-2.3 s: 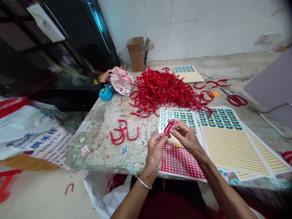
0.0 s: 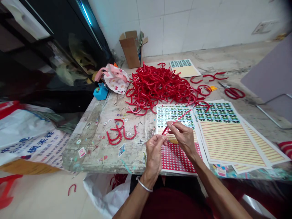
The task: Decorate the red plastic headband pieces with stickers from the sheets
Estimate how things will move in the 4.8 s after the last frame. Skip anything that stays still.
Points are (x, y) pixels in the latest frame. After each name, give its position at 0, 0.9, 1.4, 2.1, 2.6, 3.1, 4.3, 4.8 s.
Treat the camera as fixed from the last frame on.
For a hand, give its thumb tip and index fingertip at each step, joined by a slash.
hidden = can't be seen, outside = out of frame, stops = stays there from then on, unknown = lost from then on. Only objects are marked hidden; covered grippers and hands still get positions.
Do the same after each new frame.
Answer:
red plastic headband piece: (166, 130) (166, 131) (167, 133) (165, 131) (167, 133) (166, 132) (167, 134) (166, 136)
red polka-dot sticker strip: (180, 118) (177, 120) (178, 124) (172, 128) (172, 129) (171, 129) (174, 132) (176, 128)
left hand: (165, 137)/(166, 139) (169, 137)/(170, 140) (168, 140)/(169, 144) (166, 141)/(167, 146) (167, 141)/(167, 146) (168, 142)/(168, 146) (167, 143)/(168, 147) (165, 144)/(166, 152)
right hand: (170, 126)/(167, 126) (169, 132)/(166, 128) (172, 129)/(170, 130) (170, 131)/(167, 132) (173, 133)/(169, 131) (172, 131)/(169, 132) (174, 135)/(170, 135) (170, 135)/(167, 137)

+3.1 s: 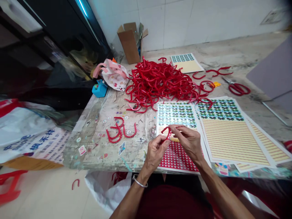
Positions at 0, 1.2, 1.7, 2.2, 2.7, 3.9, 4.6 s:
red plastic headband piece: (167, 131) (168, 133) (167, 135) (167, 138) (169, 138) (170, 136) (170, 135)
red polka-dot sticker strip: (172, 128) (175, 130) (177, 126) (175, 128) (173, 130) (170, 136) (170, 135)
left hand: (169, 141)/(169, 145) (168, 142)/(169, 146) (166, 143)/(167, 151) (170, 143)/(172, 147) (168, 144)/(174, 147) (170, 145)/(175, 146) (168, 141)/(175, 144)
right hand: (174, 130)/(170, 131) (175, 134)/(172, 134) (171, 134)/(168, 136) (171, 140)/(167, 133) (172, 134)/(170, 131) (176, 134)/(172, 128) (177, 133)/(173, 125)

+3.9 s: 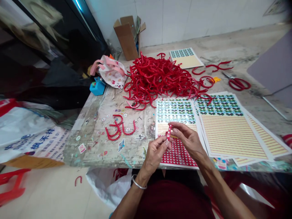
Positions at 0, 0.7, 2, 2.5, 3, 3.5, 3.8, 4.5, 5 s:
red plastic headband piece: (169, 133) (168, 132) (154, 132) (130, 129) (129, 128) (132, 131) (134, 133) (139, 138) (139, 138)
red plastic headband piece: hidden hidden hidden hidden (138, 99) (139, 108) (141, 118) (157, 121) (158, 122)
small yellow craft knife: (174, 137) (174, 137) (174, 137) (174, 137) (174, 137) (174, 137) (174, 137) (172, 138) (163, 135)
red polka-dot sticker strip: (169, 133) (168, 132) (155, 132) (131, 129) (130, 127) hidden hidden hidden hidden
left hand: (169, 141)/(173, 142) (167, 138)/(174, 140) (153, 139)/(157, 139) (128, 135)/(129, 130) (132, 136)/(137, 133) (134, 122)/(136, 119) (141, 121)/(144, 120) (154, 134)/(155, 132) (157, 134)/(158, 133)
right hand: (174, 130)/(171, 124) (175, 129)/(171, 122) (169, 122)/(165, 121) (140, 108)/(139, 110) (141, 96)/(139, 97) (143, 103)/(142, 106) (147, 116)/(143, 116) (173, 138)/(172, 139) (166, 134)/(164, 135)

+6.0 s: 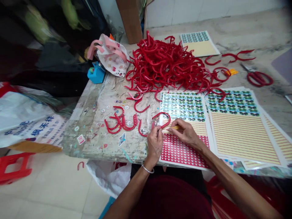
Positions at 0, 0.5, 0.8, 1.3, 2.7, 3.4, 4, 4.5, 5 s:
red plastic headband piece: (163, 117) (167, 118) (175, 108) (172, 103) (175, 117) (174, 117) (175, 117) (172, 118) (173, 120)
small yellow craft knife: (175, 128) (189, 122) (203, 116) (198, 119) (182, 137) stops
red polka-dot sticker strip: (168, 133) (258, 89) (183, 122) (178, 120) (183, 114) (182, 113) (182, 113) (180, 116) (194, 114)
left hand: (161, 130)/(163, 129) (165, 131)/(167, 131) (168, 123)/(171, 123) (167, 118)/(169, 118) (175, 128)/(178, 126) (176, 128)/(178, 128) (176, 129)/(178, 128) (172, 125)/(174, 131) (173, 127)/(176, 132)
right hand: (172, 128)/(174, 128) (282, 76)/(276, 82) (193, 121)/(194, 119) (184, 126)/(193, 123) (181, 120)/(178, 121) (178, 120)/(177, 122) (178, 121)/(176, 121) (178, 121)/(175, 121) (180, 118)/(174, 118)

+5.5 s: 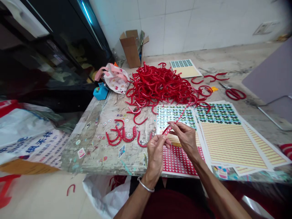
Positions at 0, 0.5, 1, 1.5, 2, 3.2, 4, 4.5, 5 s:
red plastic headband piece: (166, 130) (167, 134) (168, 133) (171, 139) (173, 140) (172, 137) (173, 136) (174, 137) (174, 139)
red polka-dot sticker strip: (179, 118) (182, 120) (179, 120) (177, 137) (178, 132) (182, 139) (182, 129) (182, 132) (179, 131)
left hand: (166, 136)/(168, 140) (170, 138)/(173, 137) (173, 141)/(175, 142) (173, 142)/(176, 146) (174, 146)/(178, 146) (174, 145)/(177, 142) (173, 145)/(177, 147) (171, 145)/(176, 145) (172, 147)/(176, 151)
right hand: (173, 125)/(169, 124) (170, 133)/(166, 132) (173, 130)/(170, 127) (172, 138)/(169, 136) (176, 135)/(172, 134) (180, 141)/(177, 141) (179, 131)/(175, 133) (181, 132)/(178, 134) (177, 133)/(173, 133)

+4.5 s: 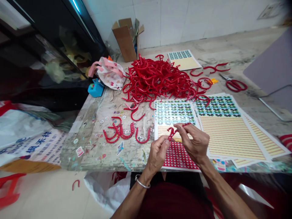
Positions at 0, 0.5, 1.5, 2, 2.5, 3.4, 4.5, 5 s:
red plastic headband piece: (171, 133) (171, 135) (170, 135) (169, 136) (157, 135) (130, 126) (132, 126) (132, 126)
red plastic headband piece: (136, 118) (136, 118) (136, 118) (136, 118) (136, 118) (157, 105) (158, 127) (158, 126)
small yellow craft knife: (177, 139) (177, 139) (177, 139) (177, 139) (177, 139) (177, 139) (168, 139) (163, 139)
red polka-dot sticker strip: (180, 128) (176, 126) (171, 135) (172, 137) (158, 135) hidden hidden hidden
left hand: (168, 141)/(174, 140) (169, 143)/(174, 147) (172, 149)/(178, 146) (172, 151)/(177, 152) (158, 145)/(164, 143) (134, 132)/(135, 127) (157, 137)/(159, 138) (157, 138)/(158, 139)
right hand: (178, 128)/(176, 129) (174, 129)/(170, 128) (171, 145)/(169, 126) (173, 139)/(172, 125) (164, 121)/(161, 118) (167, 109)/(165, 112) (173, 139)/(170, 140) (165, 138)/(165, 139)

